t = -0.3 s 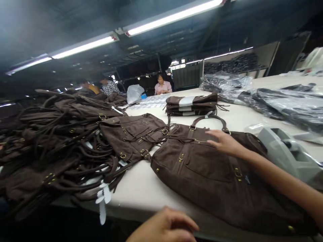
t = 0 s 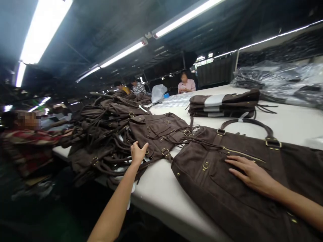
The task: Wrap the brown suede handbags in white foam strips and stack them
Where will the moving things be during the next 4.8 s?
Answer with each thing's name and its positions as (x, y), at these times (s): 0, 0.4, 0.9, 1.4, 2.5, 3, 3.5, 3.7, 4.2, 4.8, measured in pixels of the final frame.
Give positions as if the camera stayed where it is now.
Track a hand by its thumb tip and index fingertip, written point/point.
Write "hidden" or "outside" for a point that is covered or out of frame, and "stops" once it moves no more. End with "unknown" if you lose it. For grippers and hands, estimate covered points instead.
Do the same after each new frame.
brown suede handbag: (240, 180) (240, 180) (240, 180) (240, 180) (249, 162) (246, 145) (216, 189) (220, 186) (232, 203) (238, 207)
brown suede handbag: (159, 133) (162, 131) (146, 127) (133, 123) stops
left hand: (148, 144)/(139, 141) (147, 126)/(142, 125) unknown
right hand: (229, 170)/(224, 162) (229, 170)/(224, 162) (230, 167)/(223, 161) (251, 181)/(239, 169) outside unknown

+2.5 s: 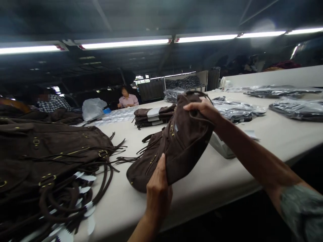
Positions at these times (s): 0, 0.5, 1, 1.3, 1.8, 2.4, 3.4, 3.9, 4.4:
brown suede handbag: (172, 145) (167, 135) (163, 174) (166, 172) (173, 178) (179, 181) (181, 182) (180, 183) (173, 180)
left hand: (162, 177)/(163, 157) (155, 161)/(149, 155) (151, 200)/(155, 196) (113, 206)/(115, 202) (115, 194)/(111, 190) (130, 178)/(129, 177) (128, 195)/(124, 194) (115, 198)/(112, 202) (123, 195)/(120, 194)

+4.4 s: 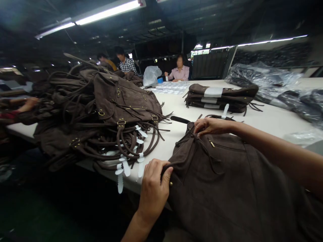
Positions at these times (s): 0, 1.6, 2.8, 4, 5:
brown suede handbag: (232, 188) (214, 178) (211, 174) (222, 146) (217, 142)
left hand: (173, 170)/(170, 166) (156, 155)/(156, 162) (197, 166)/(198, 159) (310, 211)/(301, 203) (300, 195)/(267, 180)

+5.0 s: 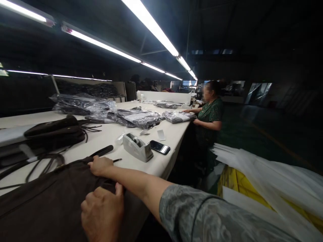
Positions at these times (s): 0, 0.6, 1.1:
brown suede handbag: (45, 208) (40, 214) outside
left hand: (117, 184)/(102, 195) (122, 196)/(120, 190) (130, 212)/(124, 189)
right hand: (87, 164)/(95, 161) (71, 187)/(75, 181) (72, 186)/(74, 174)

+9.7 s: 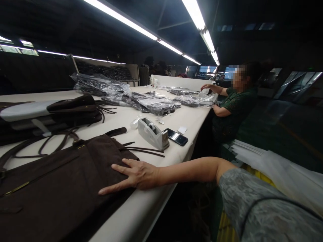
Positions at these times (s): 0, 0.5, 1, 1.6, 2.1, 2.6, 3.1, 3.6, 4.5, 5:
brown suede handbag: (58, 185) (58, 185) (58, 185) (58, 185) (58, 185) (58, 185) (58, 185) outside (16, 239) outside
right hand: (131, 173)/(105, 190) (129, 196)/(112, 190) (129, 203)/(117, 199) (78, 202)/(67, 190) (82, 230)/(77, 201) outside/(91, 206) (121, 169)/(125, 168) (134, 175)/(132, 185) (128, 178)/(127, 174) (129, 189)/(119, 191)

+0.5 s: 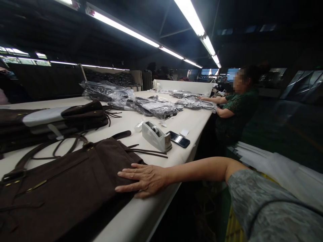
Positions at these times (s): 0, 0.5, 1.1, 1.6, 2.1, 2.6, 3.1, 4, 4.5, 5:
brown suede handbag: (63, 188) (63, 188) (63, 188) (63, 188) (63, 188) (63, 188) outside (42, 224) (41, 226) (36, 232)
right hand: (134, 193)/(119, 187) (135, 200)/(124, 196) (91, 196)/(81, 185) (94, 222)/(89, 196) (103, 233)/(102, 201) (127, 168)/(131, 167) (139, 173)/(138, 183) (134, 177)/(133, 172) (135, 187)/(126, 188) (143, 184)/(129, 192)

